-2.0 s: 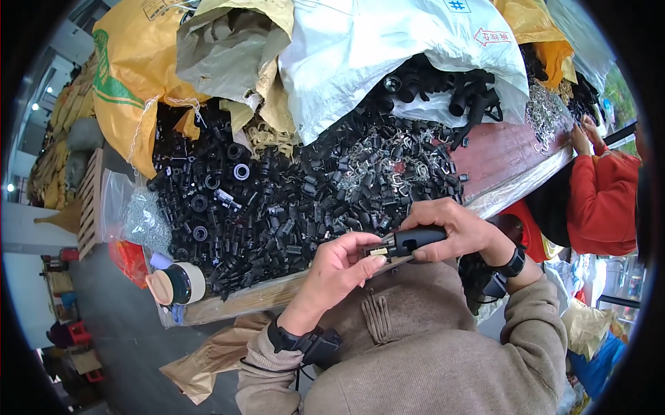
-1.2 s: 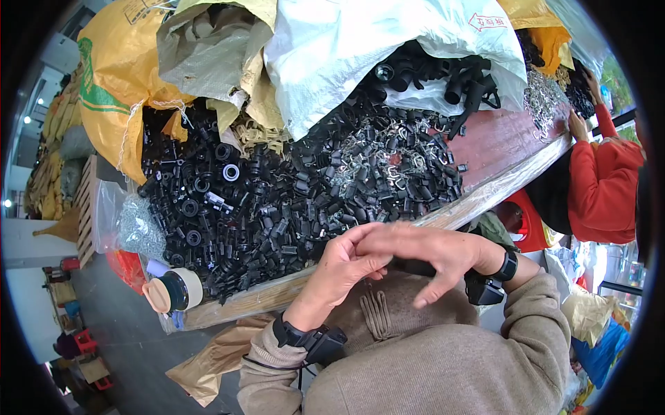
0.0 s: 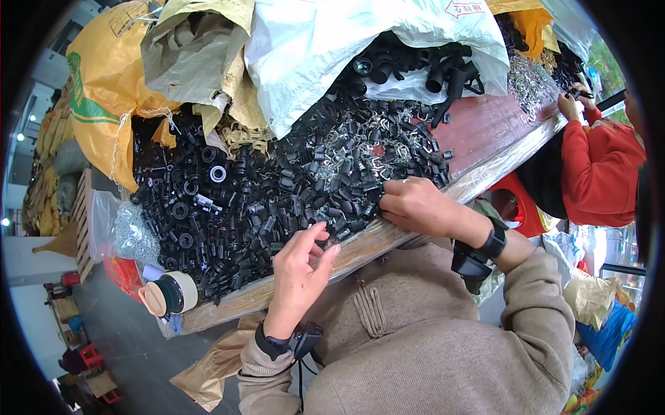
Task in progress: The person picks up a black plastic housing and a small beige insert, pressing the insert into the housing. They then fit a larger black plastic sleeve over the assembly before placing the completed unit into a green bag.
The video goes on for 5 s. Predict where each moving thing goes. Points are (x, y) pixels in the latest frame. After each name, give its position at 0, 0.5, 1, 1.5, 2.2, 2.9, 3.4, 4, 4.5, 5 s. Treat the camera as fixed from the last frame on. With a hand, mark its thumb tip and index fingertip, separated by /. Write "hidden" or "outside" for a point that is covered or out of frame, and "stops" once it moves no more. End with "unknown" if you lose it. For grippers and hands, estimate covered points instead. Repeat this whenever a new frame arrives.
left hand: (333, 248)/(323, 225) (358, 233)/(352, 211) (362, 221)/(360, 212) (356, 212)/(356, 212) (362, 213)/(359, 209) (361, 212)/(359, 213) (364, 215)/(358, 216) (261, 205)/(234, 187) (261, 191)/(231, 158) (289, 212)/(233, 186)
right hand: (392, 213)/(396, 207) (381, 209)/(384, 201) (374, 220)/(375, 220) (368, 221)/(371, 217) (369, 212)/(370, 215) (369, 211)/(370, 216) (373, 201)/(376, 207) (363, 196)/(367, 199) (369, 193)/(372, 196) (351, 179)/(353, 183)

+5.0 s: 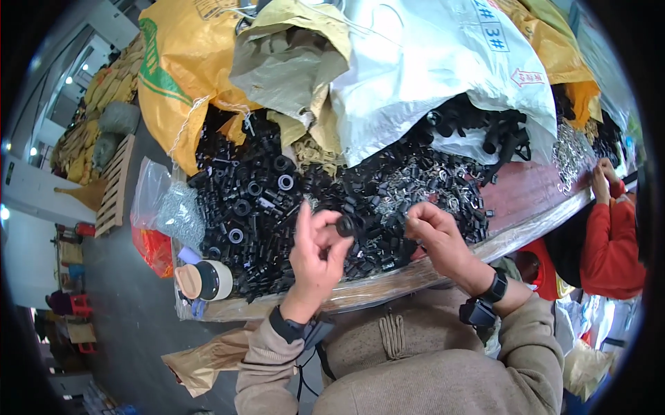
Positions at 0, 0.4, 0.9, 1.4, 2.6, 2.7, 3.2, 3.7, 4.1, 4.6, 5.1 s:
black plastic housing: (348, 225) (404, 247) (404, 247) (401, 249) (402, 260) (403, 260) (400, 261) (401, 262) (401, 264) (400, 263) (397, 258)
left hand: (351, 237)/(307, 201) (401, 262)/(375, 232) (398, 252)/(389, 228) (391, 259)/(367, 222) (398, 272)/(378, 236) stops
right hand: (408, 220)/(409, 223) (403, 194)/(402, 198) (397, 213)/(400, 213) (416, 261)/(419, 257) (414, 270)/(414, 265) (415, 270)/(415, 264) (411, 272)/(410, 266) (412, 274)/(412, 268) (412, 276)/(413, 271) (412, 273)/(411, 268) (407, 269)/(407, 264)

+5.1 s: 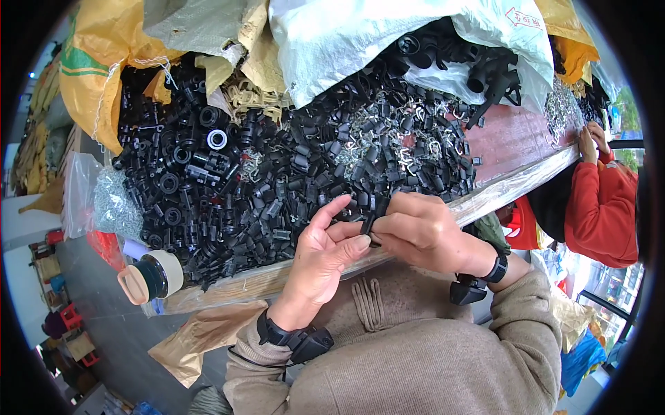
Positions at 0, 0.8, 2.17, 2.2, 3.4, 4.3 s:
black plastic housing: (370, 223) (344, 217) (360, 215) (361, 215) (364, 220) (368, 234)
bent metal clip: hidden hidden (372, 205) (372, 206) (375, 219) hidden
left hand: (366, 241)/(350, 199) (332, 231)/(324, 189) (347, 231)/(343, 191) (348, 232)/(345, 191) (353, 231)/(342, 193) (360, 244)/(344, 202)
right hand: (384, 237)/(384, 232) (377, 143)/(380, 137) (380, 205)/(368, 199) (378, 207)/(366, 200) (387, 216)/(389, 219) (384, 247)/(387, 242)

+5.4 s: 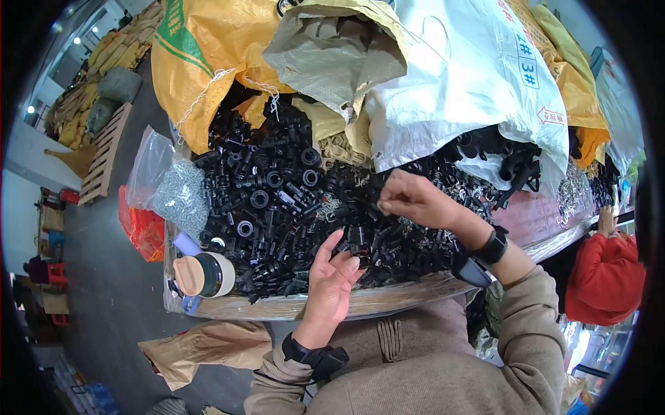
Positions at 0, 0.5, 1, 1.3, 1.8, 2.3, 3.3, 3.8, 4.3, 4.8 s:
black plastic housing: (357, 249) (392, 251) (399, 260) (402, 266) (400, 257) (391, 252) (418, 263) (408, 251) (421, 263) (417, 268)
small beige insert: hidden (408, 248) (420, 262) (409, 278) (399, 270) (390, 264) (411, 266) (402, 256) (417, 265) (413, 271)
black plastic sleeve: (510, 167) (510, 167) (510, 167) (510, 167) (510, 167) (510, 167) (510, 167) (505, 170) (446, 261) (441, 266)
left hand: (355, 260)/(342, 232) (386, 262)/(379, 235) (395, 271)/(381, 239) (396, 277)/(382, 245) (392, 271)/(380, 241) (387, 267)/(370, 235) (418, 271)/(404, 245) (405, 256)/(393, 230) (423, 267)/(408, 235) (419, 273)/(404, 241)
right hand: (386, 205)/(387, 202) (410, 253)/(407, 249) (432, 256)/(427, 259) (415, 282)/(420, 270) (414, 244)/(420, 235) (406, 214)/(403, 209) (427, 277)/(433, 260) (513, 183)/(510, 166) (444, 273)/(448, 246) (433, 288)/(438, 254)

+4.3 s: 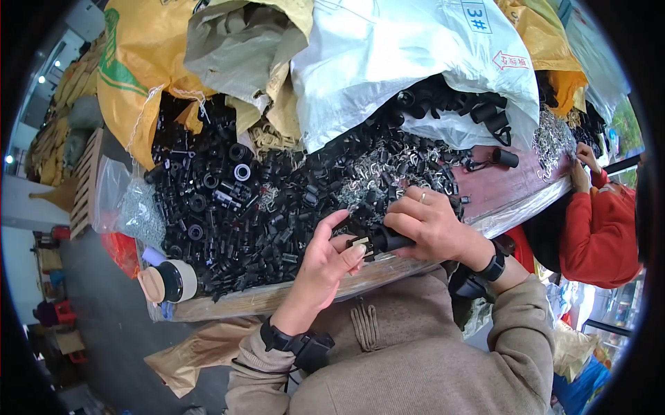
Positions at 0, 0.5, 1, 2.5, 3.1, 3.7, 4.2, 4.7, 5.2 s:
black plastic housing: (366, 243) (363, 249) (368, 261) hidden hidden hidden hidden hidden hidden
small beige insert: (362, 246) (360, 252) (366, 261) hidden hidden hidden hidden hidden hidden
black plastic sleeve: (396, 238) (388, 244) (389, 263) (435, 272) (398, 304) (490, 274) hidden hidden hidden
black plastic housing: hidden hidden hidden hidden hidden hidden (246, 200) (294, 241) (313, 253)
left hand: (364, 249)/(350, 214) (363, 254)/(350, 220) (369, 262)/(359, 234) (320, 254)/(332, 224) (386, 253)/(389, 205) (251, 205)/(244, 189) (251, 209)/(242, 194) (274, 234)/(288, 226) (286, 243)/(311, 237)
right hand: (398, 250)/(394, 221) (385, 269)/(384, 231) (385, 282)/(383, 250) (427, 314)/(412, 264) (395, 344)/(378, 304) (485, 283)/(493, 271) (409, 248)/(407, 242) (395, 246)/(398, 243) (391, 243)/(395, 239)

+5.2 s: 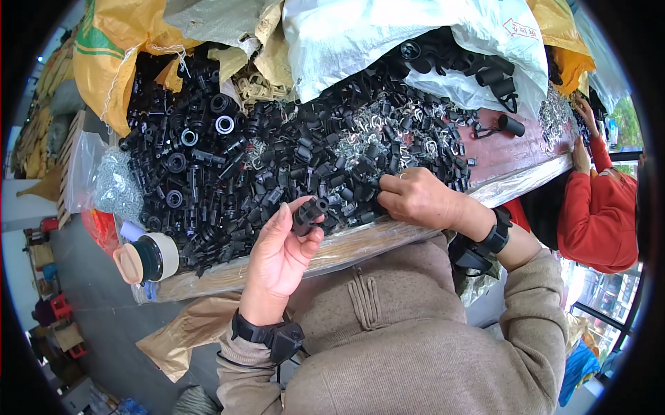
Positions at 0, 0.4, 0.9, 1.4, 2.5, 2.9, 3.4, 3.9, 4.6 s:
black plastic housing: (309, 216) (311, 218) (326, 220) (350, 216) (339, 204) (346, 213) (367, 197) (377, 213) (367, 207)
left hand: (278, 205)/(307, 198) (282, 208)/(314, 205) (300, 218)/(326, 211) (371, 220)/(362, 206) (359, 199)/(358, 207) (365, 205)/(366, 212) (357, 203)/(369, 185) (368, 220)/(378, 209) (365, 221)/(375, 211)
right hand: (394, 206)/(399, 202) (405, 194)/(412, 189) (396, 199)/(392, 192) (378, 201)/(377, 206) (394, 175)/(398, 170) (382, 222)/(381, 210) (391, 216)/(392, 207) (389, 232)/(389, 224) (379, 228)/(380, 222)

